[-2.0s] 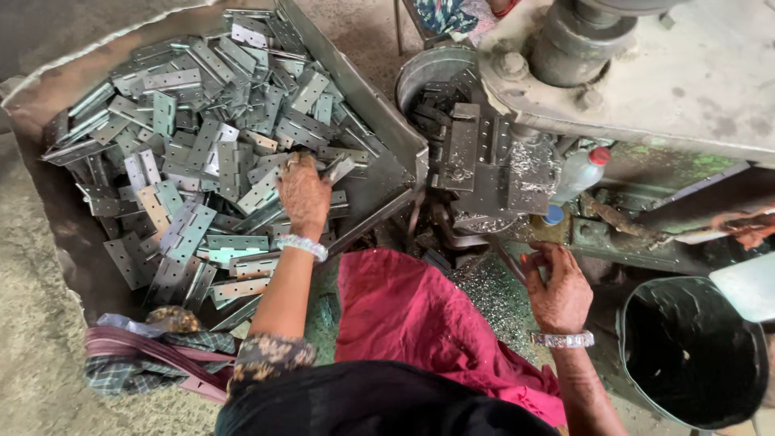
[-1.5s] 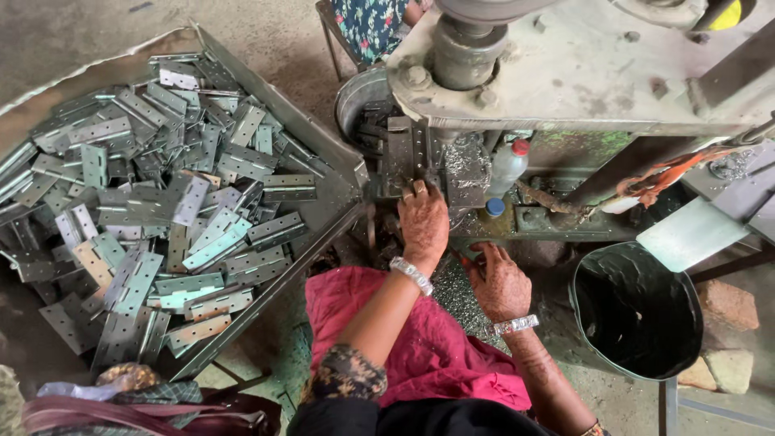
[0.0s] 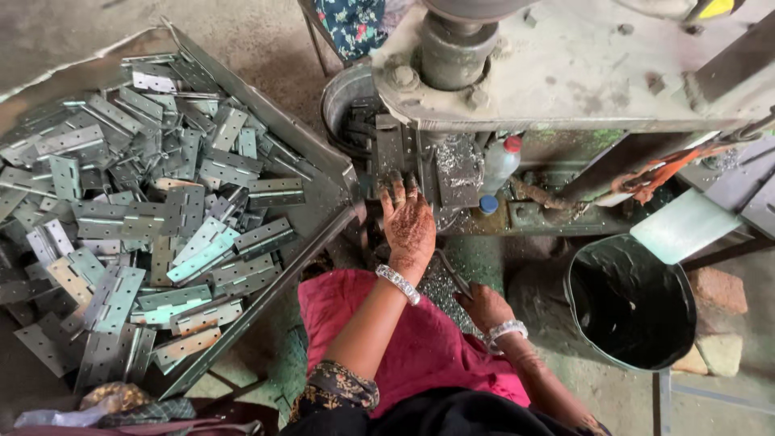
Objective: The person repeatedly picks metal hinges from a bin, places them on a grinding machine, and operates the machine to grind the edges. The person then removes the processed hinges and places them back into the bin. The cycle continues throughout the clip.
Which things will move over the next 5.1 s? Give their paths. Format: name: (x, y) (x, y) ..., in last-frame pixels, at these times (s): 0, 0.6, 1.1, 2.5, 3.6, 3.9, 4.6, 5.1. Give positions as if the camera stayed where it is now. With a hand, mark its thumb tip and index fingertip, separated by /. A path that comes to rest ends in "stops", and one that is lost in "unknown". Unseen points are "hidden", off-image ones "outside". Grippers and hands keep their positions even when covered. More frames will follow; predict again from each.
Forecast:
steel hinge: (409, 157) (411, 155) (411, 147) (418, 176) (413, 159) (413, 153) (413, 143) hidden
left hand: (428, 209)/(416, 193) (424, 198)/(418, 181) (422, 187)/(415, 176) (429, 197)/(417, 190) (432, 204)/(416, 185) (430, 192)/(417, 177) (424, 183)/(416, 169) (365, 222)/(355, 214)
right hand: (456, 285)/(471, 286) (456, 290)/(473, 288) (457, 284)/(476, 283) (455, 273)/(471, 258) (457, 282)/(470, 280) (456, 287)/(472, 286) (456, 289)/(473, 286) (468, 281)/(477, 259)

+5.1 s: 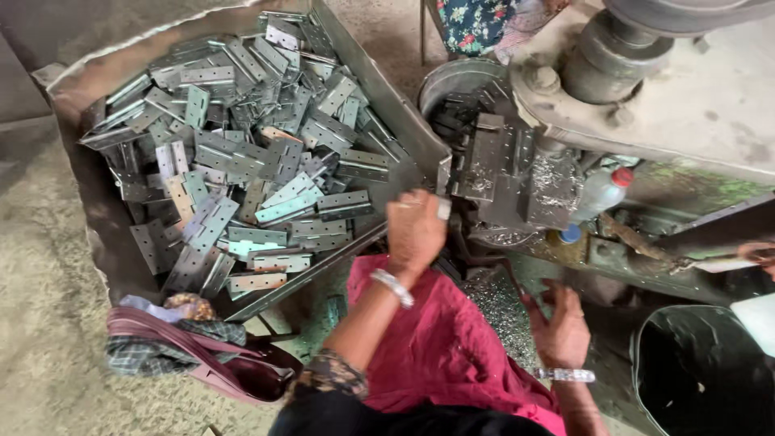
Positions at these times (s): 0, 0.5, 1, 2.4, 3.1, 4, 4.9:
bent metal lever handle: (516, 282) (525, 274) (527, 275) (518, 294) (520, 275) (515, 304) (519, 299)
steel hinge: (362, 165) (380, 157) (514, 158) (509, 159) (511, 212) (509, 173) (511, 160)
left hand: (440, 216)/(431, 206) (375, 169)/(374, 156) (509, 231)/(512, 210) (509, 195)/(505, 173) (499, 234)/(508, 217) (518, 210)/(506, 199) (522, 205)/(507, 189)
right hand: (528, 303)/(544, 284) (549, 275)/(559, 266) (536, 282)/(555, 268) (517, 310)/(534, 313) (516, 288)/(538, 279) (508, 313)/(523, 315) (522, 310)/(542, 312)

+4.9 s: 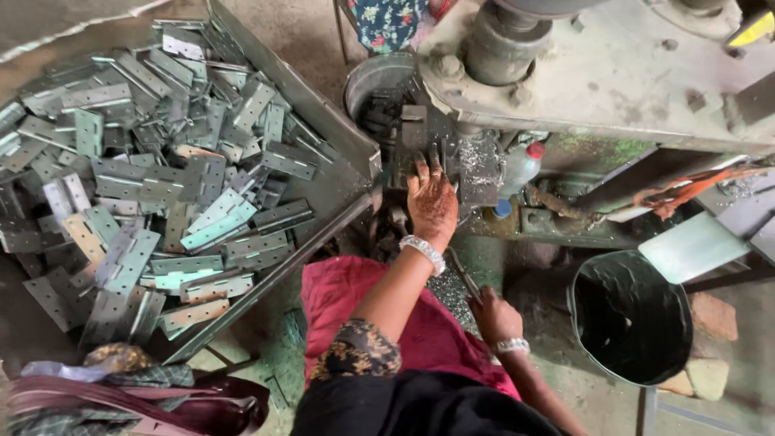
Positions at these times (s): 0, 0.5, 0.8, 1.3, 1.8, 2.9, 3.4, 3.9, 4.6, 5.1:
bent metal lever handle: (465, 277) (465, 276) (465, 277) (464, 272) (487, 237) (468, 261) (464, 270) (465, 265) (463, 273) (467, 257)
steel hinge: (282, 216) (282, 216) (282, 216) (288, 216) (393, 247) (438, 146) (438, 145) (439, 140) (437, 141) (450, 158)
left hand: (453, 189)/(437, 176) (445, 185)/(437, 164) (444, 176)/(434, 158) (293, 216)/(294, 199) (394, 249)/(396, 235) (445, 198)/(437, 191) (445, 194)/(435, 178) (440, 192)/(435, 182) (444, 173)/(437, 158) (473, 187)/(469, 165)
right hand: (470, 287)/(487, 286) (469, 290)/(484, 289) (473, 292)/(488, 293) (467, 291)/(484, 290) (395, 256)/(395, 252) (462, 287)/(480, 282) (471, 281)/(486, 279) (468, 281)/(484, 282) (461, 288)/(477, 285) (464, 269)/(480, 261)

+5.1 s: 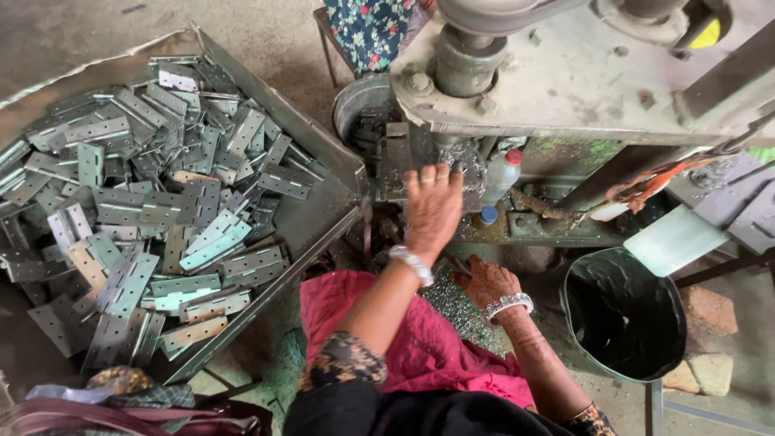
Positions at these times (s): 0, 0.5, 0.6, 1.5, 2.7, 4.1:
bent metal lever handle: (458, 264) (451, 261) (457, 265) (457, 280) (453, 265) (457, 271)
steel hinge: (434, 170) (424, 177) (424, 169) (423, 158) hidden hidden
steel hinge: (286, 182) (286, 182) (286, 182) (286, 182) (301, 188) (423, 159)
left hand: (458, 196)/(452, 176) (435, 209)/(423, 203) (437, 205)/(426, 195) (431, 194)/(422, 179) (304, 203)/(305, 200) (431, 204)/(424, 195)
right hand: (457, 276)/(472, 268) (454, 276)/(475, 267) (455, 289)/(474, 284) (458, 295)/(471, 290) (464, 280)/(471, 271) (459, 294)/(476, 292)

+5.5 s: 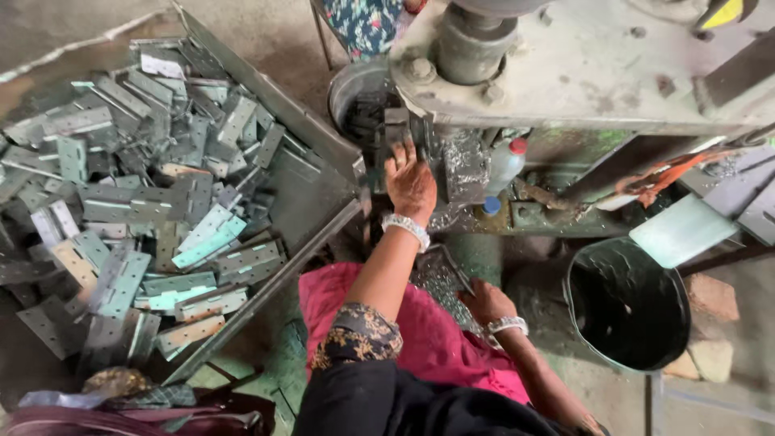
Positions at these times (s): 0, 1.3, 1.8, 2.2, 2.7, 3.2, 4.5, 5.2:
bent metal lever handle: (457, 270) (459, 254) (456, 269) (458, 271) (464, 271) (465, 257) (458, 262) (456, 257)
steel hinge: (419, 136) (422, 164) (421, 150) (422, 142) (426, 140) (428, 134) hidden hidden
steel hinge: (208, 237) (208, 237) (208, 237) (208, 237) (208, 237) (208, 237) (226, 219) (421, 152)
left hand: (425, 170)/(418, 154) (442, 195)/(420, 178) (436, 191)/(422, 174) (429, 183)/(418, 164) (431, 171)/(421, 156) (428, 172)/(418, 156) (256, 220)/(251, 203) (438, 212)/(421, 191)
right hand: (457, 287)/(474, 283) (458, 280)/(477, 270) (457, 282)/(475, 279) (459, 284)/(474, 282) (463, 283)/(477, 277) (463, 276)/(480, 272) (456, 281)/(473, 278) (456, 270)/(478, 260)

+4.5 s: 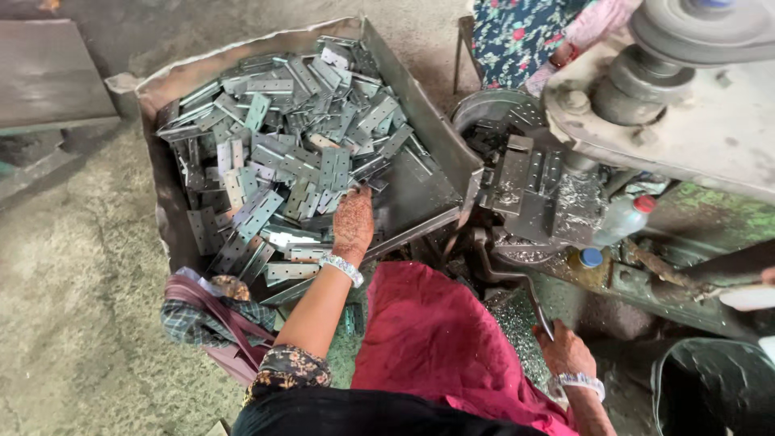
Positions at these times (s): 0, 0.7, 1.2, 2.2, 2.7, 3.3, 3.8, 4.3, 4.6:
bent metal lever handle: (538, 309) (539, 302) (538, 308) (535, 318) (545, 283) (544, 288) (537, 310) (539, 299) (534, 315)
steel hinge: (345, 196) (540, 187) (543, 179) (541, 173) (523, 241) (536, 201) (543, 193) (546, 180) (544, 179)
left hand: (365, 205)/(366, 190) (536, 250)/(523, 225) (534, 230)/(527, 211) (535, 210)/(532, 193) (522, 255)/(525, 242) (528, 245)/(523, 222) (539, 243)/(530, 232) (533, 231)/(527, 223) (533, 230)/(531, 210)
right hand: (530, 327)/(548, 331) (536, 314)/(563, 313) (533, 323)/(554, 328) (538, 333)/(556, 325) (556, 292)/(574, 280) (540, 298)/(565, 282) (534, 325)/(550, 330) (534, 325)/(552, 326) (532, 334)/(548, 335)

